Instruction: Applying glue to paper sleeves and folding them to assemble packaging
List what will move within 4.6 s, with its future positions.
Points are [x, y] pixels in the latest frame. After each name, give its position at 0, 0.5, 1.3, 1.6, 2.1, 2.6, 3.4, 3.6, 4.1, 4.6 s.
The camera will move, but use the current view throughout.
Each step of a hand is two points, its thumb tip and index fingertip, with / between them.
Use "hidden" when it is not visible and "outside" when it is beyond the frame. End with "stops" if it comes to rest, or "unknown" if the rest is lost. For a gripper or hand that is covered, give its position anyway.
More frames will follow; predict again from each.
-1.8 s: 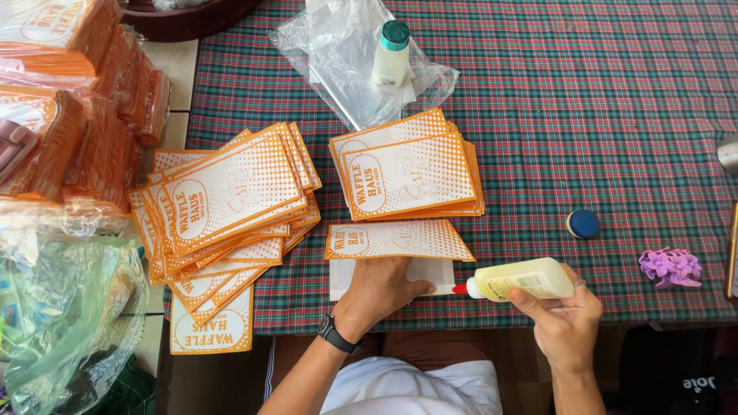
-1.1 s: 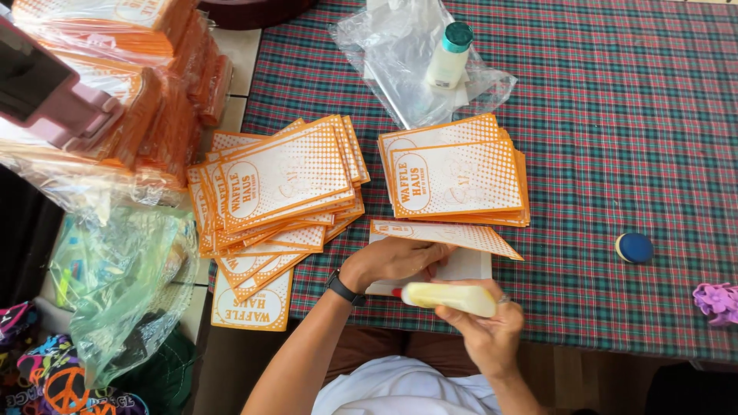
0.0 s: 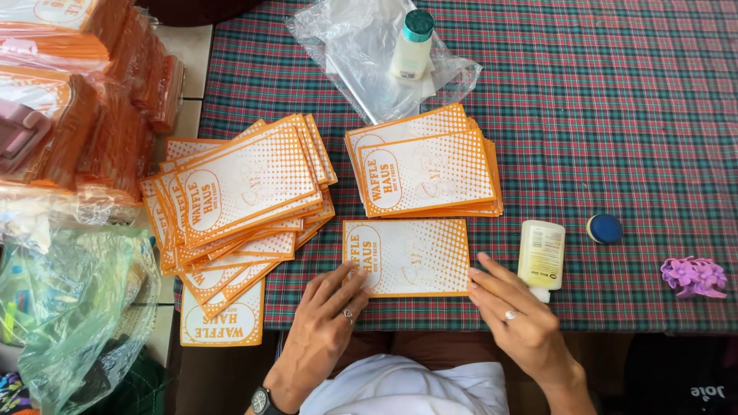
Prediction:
orange and white paper sleeve: [406, 257] [406, 259] [406, 259] [398, 259] [405, 262] [403, 261] [257, 177] [250, 181] stops
orange and white paper sleeve: [427, 173] [427, 173] [427, 173] [427, 173] [427, 173] [425, 176] [403, 276] [411, 275] [415, 265] [418, 268]
left hand: [359, 304]/[370, 290] [360, 301]/[369, 292] [381, 288]/[368, 294] [453, 255]/[443, 236] [344, 253]/[344, 222] [399, 275]/[345, 238] [299, 226]/[256, 181] [384, 300]/[377, 258] [373, 261]/[372, 257] [369, 291]/[362, 248]
right hand: [471, 300]/[468, 285] [463, 298]/[460, 290] [465, 296]/[455, 234] [462, 296]/[453, 234] [461, 296]/[455, 231] [470, 216]/[461, 187] [444, 315]/[439, 277] [488, 295]/[469, 264] [479, 272]/[458, 270] [463, 285]/[431, 261]

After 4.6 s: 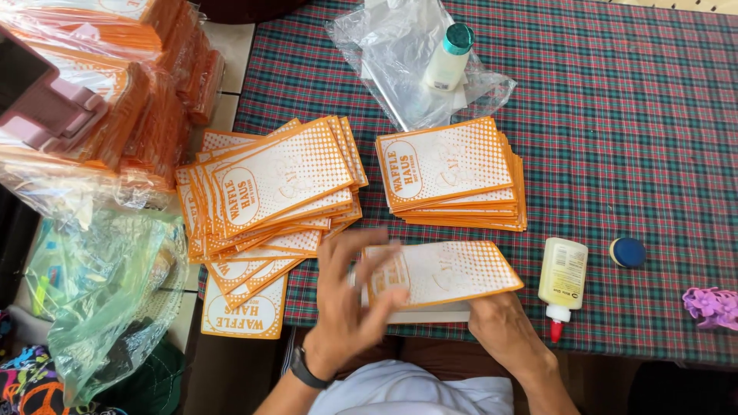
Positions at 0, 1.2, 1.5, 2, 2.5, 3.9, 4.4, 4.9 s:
glue bottle with red nozzle: [563, 276] [551, 269] [548, 255] [540, 305] [421, 303] [580, 265] stops
orange and white paper sleeve: [441, 274] [426, 232] [426, 230] [425, 229] [428, 226] [425, 265] stops
left hand: [403, 292]/[396, 250] [462, 305]/[451, 242] [461, 304]/[444, 253] [463, 298]/[445, 249] [448, 219]/[430, 264] [371, 297]/[390, 285] [372, 292]/[388, 284] [420, 294]/[419, 279]
right hand: [482, 295]/[452, 269] [539, 276]/[559, 264] [538, 262]/[559, 248] [533, 314]/[551, 302] [418, 312]/[432, 293] [470, 315]/[469, 306] [468, 315]/[468, 307] [469, 314]/[480, 249]

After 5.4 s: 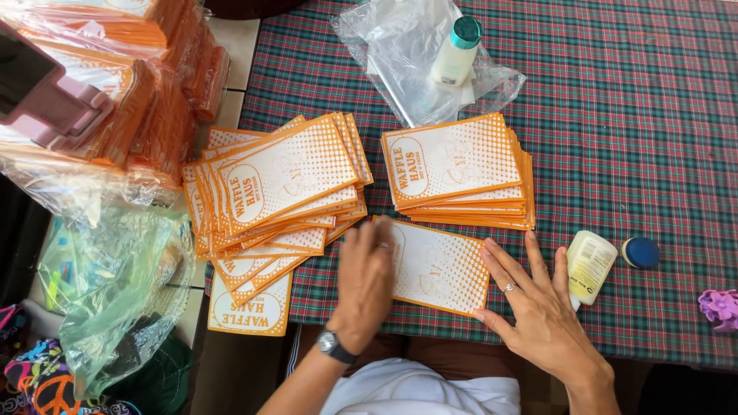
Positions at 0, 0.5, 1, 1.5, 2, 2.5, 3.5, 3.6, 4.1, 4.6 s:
glue bottle with red nozzle: [588, 267] [588, 267] [588, 267] [588, 267] [588, 267] [584, 268] [557, 242] [559, 251] [597, 315] [538, 310]
orange and white paper sleeve: [429, 267] [425, 268] [301, 201] [287, 172] stops
orange and white paper sleeve: [451, 160] [446, 161] [437, 257] [445, 267] [456, 266] [448, 258] [447, 245] [446, 242] [448, 243] [441, 236]
left hand: [378, 246]/[383, 218] [459, 344]/[424, 248] [261, 234]/[286, 193] [417, 294]/[416, 259] [422, 273]/[421, 243] [471, 275]/[471, 256] [476, 317]/[475, 231] [478, 323]/[478, 227] [476, 305]/[472, 236] [455, 287]/[473, 241]
right hand: [476, 315]/[483, 248] [499, 211]/[484, 175] [484, 281]/[472, 261] [524, 300]/[519, 266] [500, 298]/[487, 291] [577, 276]/[629, 258] [549, 249]/[575, 239] [555, 259]/[575, 253] [596, 330]/[621, 314] [535, 322]/[557, 310]

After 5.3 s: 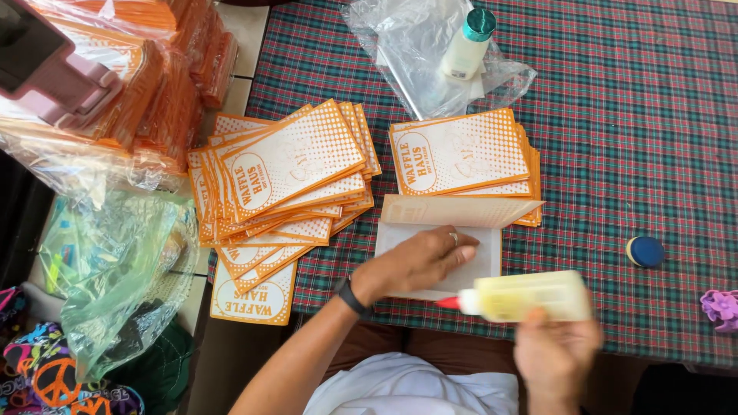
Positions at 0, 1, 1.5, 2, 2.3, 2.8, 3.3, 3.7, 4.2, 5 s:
glue bottle with red nozzle: [526, 297] [590, 274] [590, 274] [590, 274] [590, 274] [590, 274] [590, 274] [590, 274] [590, 274] [599, 264]
orange and white paper sleeve: [444, 229] [440, 264] [441, 265] [435, 265] [440, 266] [443, 273] [306, 153] [304, 165] stops
orange and white paper sleeve: [459, 153] [459, 153] [459, 153] [459, 153] [459, 153] [461, 160] [448, 266] [453, 268] [465, 260] [447, 231]
left hand: [474, 252]/[458, 267] [396, 302]/[404, 292] [406, 306]/[406, 296] [481, 270]/[475, 235] [378, 255]/[385, 224] [440, 365]/[464, 271] [299, 195]/[311, 162] [430, 296]/[430, 258] [440, 268]/[430, 228] [482, 289]/[480, 232]
right hand: [534, 312]/[555, 279] [489, 312]/[488, 300] [494, 304]/[492, 263] [495, 309]/[492, 243] [494, 308]/[496, 240] [507, 206]/[475, 164] [464, 306]/[455, 278] [535, 295]/[525, 263] [506, 283]/[480, 263] [589, 275]/[606, 249]

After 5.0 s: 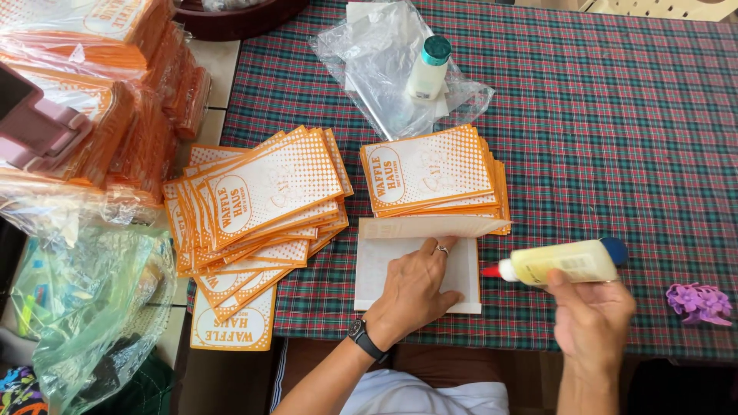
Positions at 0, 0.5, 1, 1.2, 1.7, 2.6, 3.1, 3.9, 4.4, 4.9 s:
glue bottle with red nozzle: [559, 264] [529, 248] [538, 300] [558, 303] [496, 307] [562, 276] [548, 271] stops
orange and white paper sleeve: [420, 242] [417, 250] [416, 248] [417, 252] [416, 248] [422, 272] stops
left hand: [457, 297]/[451, 241] [460, 329]/[452, 239] [458, 330]/[454, 232] [455, 306]/[442, 255] [438, 272]/[451, 241] [452, 366]/[446, 363] [381, 314]/[393, 300] [391, 327]/[392, 306] [452, 267]/[450, 247] [358, 259]/[357, 232]
right hand: [553, 275]/[568, 250] [521, 253]/[545, 240] [531, 312]/[548, 289] [553, 312]/[574, 290] [490, 313]/[506, 302] [570, 271]/[591, 263] [471, 317]/[469, 304] [475, 313]/[467, 251] stops

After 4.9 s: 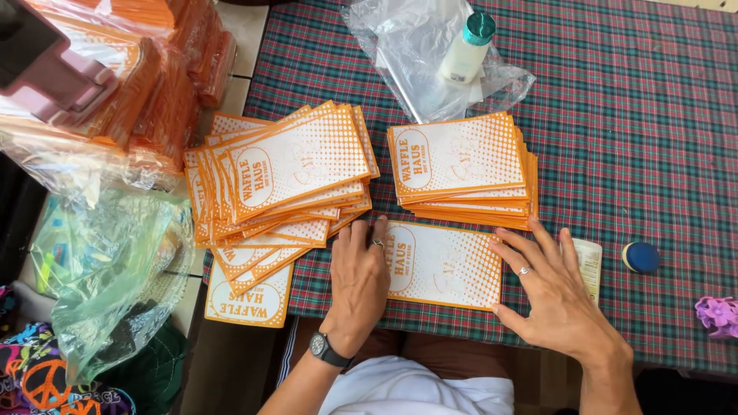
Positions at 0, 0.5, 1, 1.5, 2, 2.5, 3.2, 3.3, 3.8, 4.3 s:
glue bottle with red nozzle: [588, 267] [588, 267] [588, 267] [588, 267] [588, 267] [603, 271] [565, 258] stops
orange and white paper sleeve: [441, 265] [420, 307] [298, 160] stops
orange and white paper sleeve: [457, 156] [455, 180] [427, 270] [438, 268] [434, 251] [428, 242] [429, 244] [428, 244] [428, 238] [429, 237]
left hand: [378, 243]/[379, 215] [416, 326]/[425, 304] [370, 216]/[353, 188] [418, 262]/[417, 256] [458, 296]/[480, 279] [469, 289]/[466, 240] [471, 273]/[475, 227] [472, 276]/[472, 227] [472, 325]/[472, 225] [468, 327]/[471, 227]
right hand: [494, 310]/[491, 243] [496, 215]/[475, 193] [484, 313]/[470, 277] [524, 292]/[498, 288] [543, 276]/[522, 249] [588, 282]/[604, 257] [485, 309]/[487, 291] [482, 311]/[486, 306] [493, 297]/[495, 292] [488, 296]/[501, 286]

